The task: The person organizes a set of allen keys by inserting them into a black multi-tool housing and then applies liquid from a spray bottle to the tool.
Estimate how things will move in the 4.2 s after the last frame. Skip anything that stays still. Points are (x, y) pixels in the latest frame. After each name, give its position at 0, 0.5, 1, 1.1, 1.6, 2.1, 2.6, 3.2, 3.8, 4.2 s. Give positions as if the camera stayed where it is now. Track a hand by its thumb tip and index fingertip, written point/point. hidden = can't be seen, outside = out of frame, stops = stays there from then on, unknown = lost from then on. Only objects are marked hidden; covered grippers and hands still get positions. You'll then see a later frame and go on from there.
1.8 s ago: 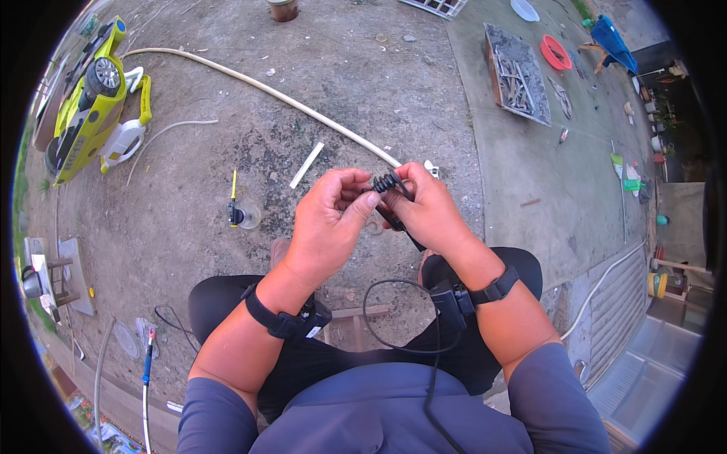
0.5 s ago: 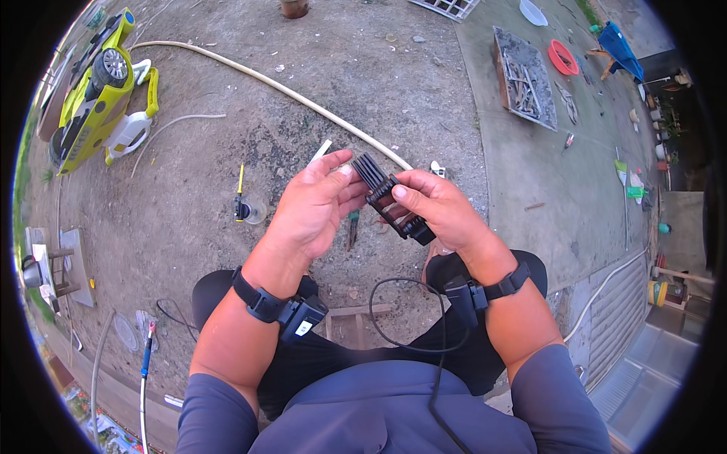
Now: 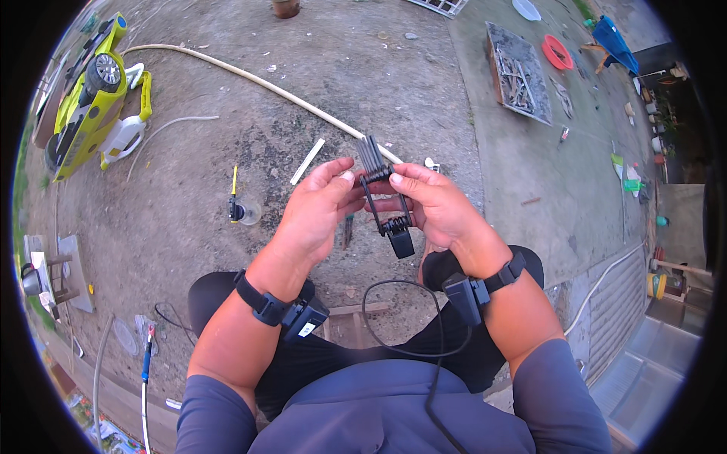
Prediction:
black folding multi-tool: (385, 202) (408, 167) (409, 167) (409, 164) (410, 164) (388, 184) (395, 184) (402, 179) (403, 181) (402, 186)
left hand: (352, 173)/(354, 164) (389, 218)/(393, 205) (393, 228)/(397, 205) (394, 232)/(394, 202) (399, 235)/(384, 197) (381, 185)/(369, 191) (388, 200)/(398, 216) (393, 205)/(399, 217) (379, 195)/(398, 216) (379, 197)/(397, 224)
right hand: (395, 175)/(381, 172) (426, 147)/(414, 141) (428, 145)/(416, 138) (430, 144)/(417, 137) (428, 144)/(415, 137) (405, 162)/(393, 155) (399, 171)/(396, 157) (406, 167)/(403, 148) (415, 155)/(401, 142) (415, 160)/(396, 144)

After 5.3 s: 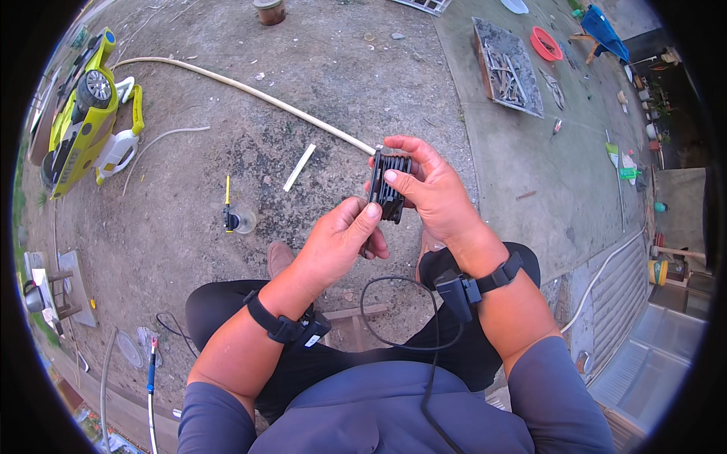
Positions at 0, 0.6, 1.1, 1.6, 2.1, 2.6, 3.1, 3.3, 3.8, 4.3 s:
black folding multi-tool: (390, 186) (381, 189) (395, 177) (399, 173) (392, 184) (384, 189) (386, 186) (386, 186) (384, 186) (380, 188)
left hand: (372, 204)/(379, 221) (376, 206)/(377, 216) (376, 219)/(374, 207) (373, 215)/(376, 209) (368, 208)/(369, 196) (368, 207)/(369, 179) (372, 209)/(370, 191) (369, 208)/(369, 190) (359, 203)/(374, 192) (380, 210)/(384, 200)
right hand: (390, 175)/(387, 144) (390, 172)/(380, 155) (397, 164)/(394, 144) (402, 159)/(401, 140) (400, 162)/(391, 149) (387, 175)/(380, 156) (391, 169)/(385, 151) (387, 176)/(380, 161) (398, 173)/(375, 157) (386, 180)/(376, 168)

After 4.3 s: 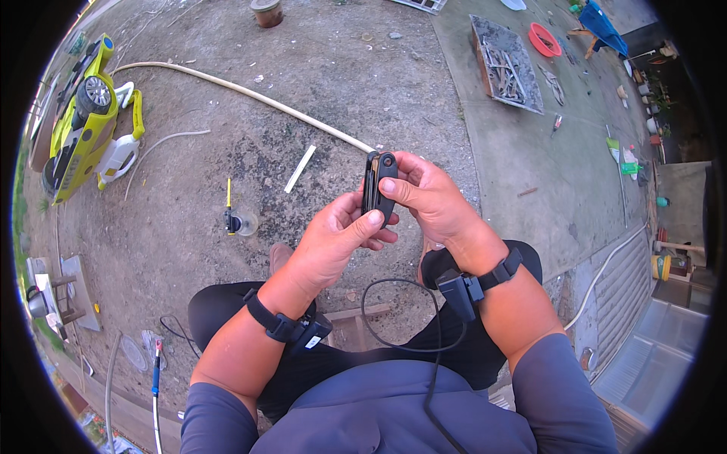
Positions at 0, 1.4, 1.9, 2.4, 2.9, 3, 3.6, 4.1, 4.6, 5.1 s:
black folding multi-tool: (379, 188) (364, 183) (367, 187) (370, 184) (372, 186) (371, 186) (437, 157) (496, 171) (471, 162) (441, 160)
left hand: (380, 210)/(384, 200) (367, 211)/(336, 182) (372, 211)/(344, 186) (372, 213)/(347, 186) (370, 213)/(350, 188) (367, 212)/(350, 187) (301, 194)/(291, 184) (354, 250)/(353, 245) (270, 164)/(269, 151) (237, 256)/(225, 219)
right hand: (385, 180)/(376, 168) (392, 176)/(378, 155) (394, 171)/(376, 148) (396, 170)/(375, 153) (397, 172)/(373, 156) (395, 175)/(373, 157) (453, 152)/(437, 132) (515, 158)/(493, 146) (485, 147)/(468, 139) (451, 141)/(438, 137)

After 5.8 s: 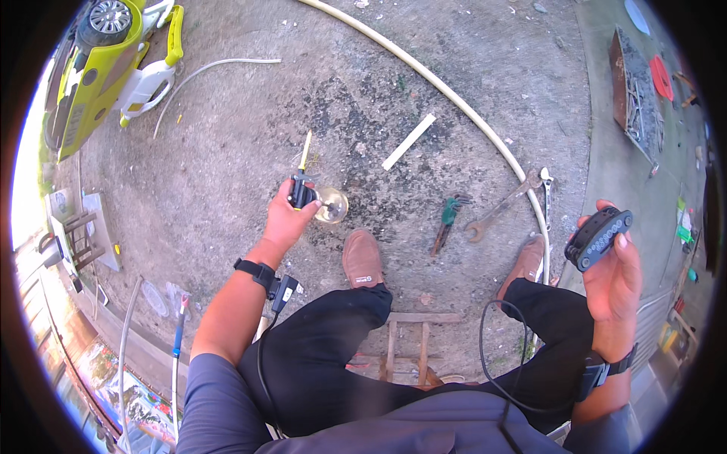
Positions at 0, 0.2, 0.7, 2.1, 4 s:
black folding multi-tool: (599, 238) (597, 245) (616, 251) (639, 267) (632, 264)
clear spray bottle with yellow nozzle: (314, 199) (326, 189) outside outside outside
left hand: (319, 205)/(304, 179) (320, 183)/(310, 148) (499, 450)/(542, 221) (537, 433)/(565, 370) (537, 431)/(563, 371)
right hand: (623, 234)/(599, 200) (621, 242)/(600, 203) (638, 256)/(624, 212) (657, 274)/(650, 238) (648, 265)/(639, 246)

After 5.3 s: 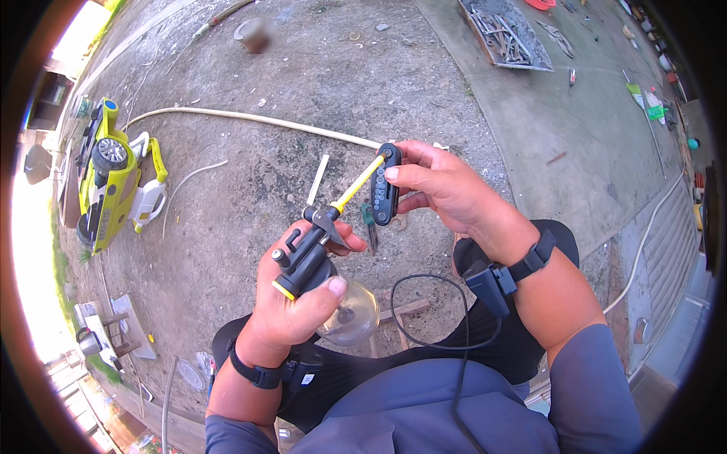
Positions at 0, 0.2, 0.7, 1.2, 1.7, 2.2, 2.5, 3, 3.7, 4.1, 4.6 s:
black folding multi-tool: (385, 184) (384, 185) (385, 185) (385, 185) (387, 183) (409, 178) (437, 172) (431, 165) (466, 162) (481, 152) (454, 175)
clear spray bottle with yellow nozzle: (324, 278) (324, 278) (325, 278) (326, 279) (302, 260) (220, 205) (242, 223) (268, 245) stops
allen key set in green holder: (368, 220) (368, 220) (368, 220) (368, 220) (368, 220) (368, 220) (368, 220) (368, 220) (368, 220) (370, 219) (346, 179)
left hand: (339, 284)/(342, 229) (341, 283)/(343, 229) (341, 283)/(344, 229) (345, 281)/(345, 230) (317, 266)/(311, 202) (225, 202)/(212, 183) (247, 226)/(235, 212) (262, 252)/(255, 235) (372, 230)/(359, 221) (375, 225)/(360, 221) (350, 180)/(341, 174)
right hand: (389, 169)/(378, 159) (389, 172)/(377, 158) (388, 172)/(378, 159) (387, 171)/(377, 157) (390, 169)/(378, 162) (412, 159)/(396, 151) (443, 153)/(426, 143) (436, 144)/(421, 138) (466, 135)/(460, 140) (487, 129)/(475, 136) (435, 170)/(433, 153)

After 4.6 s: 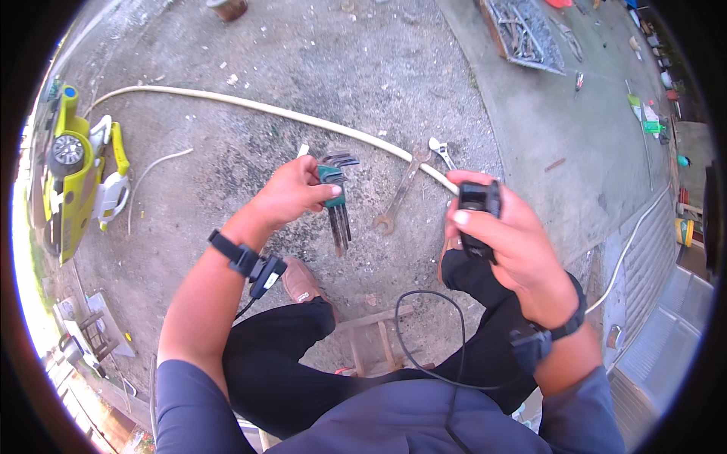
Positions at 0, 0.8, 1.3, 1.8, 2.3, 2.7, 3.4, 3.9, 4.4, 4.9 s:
black folding multi-tool: (478, 218) (416, 247) (397, 268) (404, 278) (402, 280) (404, 280) (420, 275) (413, 283) (412, 275) (422, 223)
allen key set in green holder: (334, 193) (332, 257) (346, 263) (358, 276) (360, 282) (361, 280) (371, 277) (366, 274) (365, 265) (359, 218)
single dark allen key: hidden hidden hidden hidden hidden hidden hidden (335, 252) (240, 197) (239, 238)
left hand: (337, 190)/(325, 179) (331, 241)/(323, 219) (342, 246)/(335, 223) (329, 250)/(334, 229) (356, 258)/(349, 251) (347, 265)/(350, 242) (341, 274)/(342, 239) (311, 236)/(302, 237) (190, 180)/(198, 179) (223, 189)/(228, 185)
right hand: (459, 214)/(452, 181) (383, 247)/(388, 224) (355, 272)/(363, 247) (360, 277)/(367, 268) (362, 285)/(378, 273) (363, 286)/(376, 273) (373, 277)/(380, 266) (369, 287)/(380, 272) (368, 278)/(379, 267) (388, 193)/(393, 194)

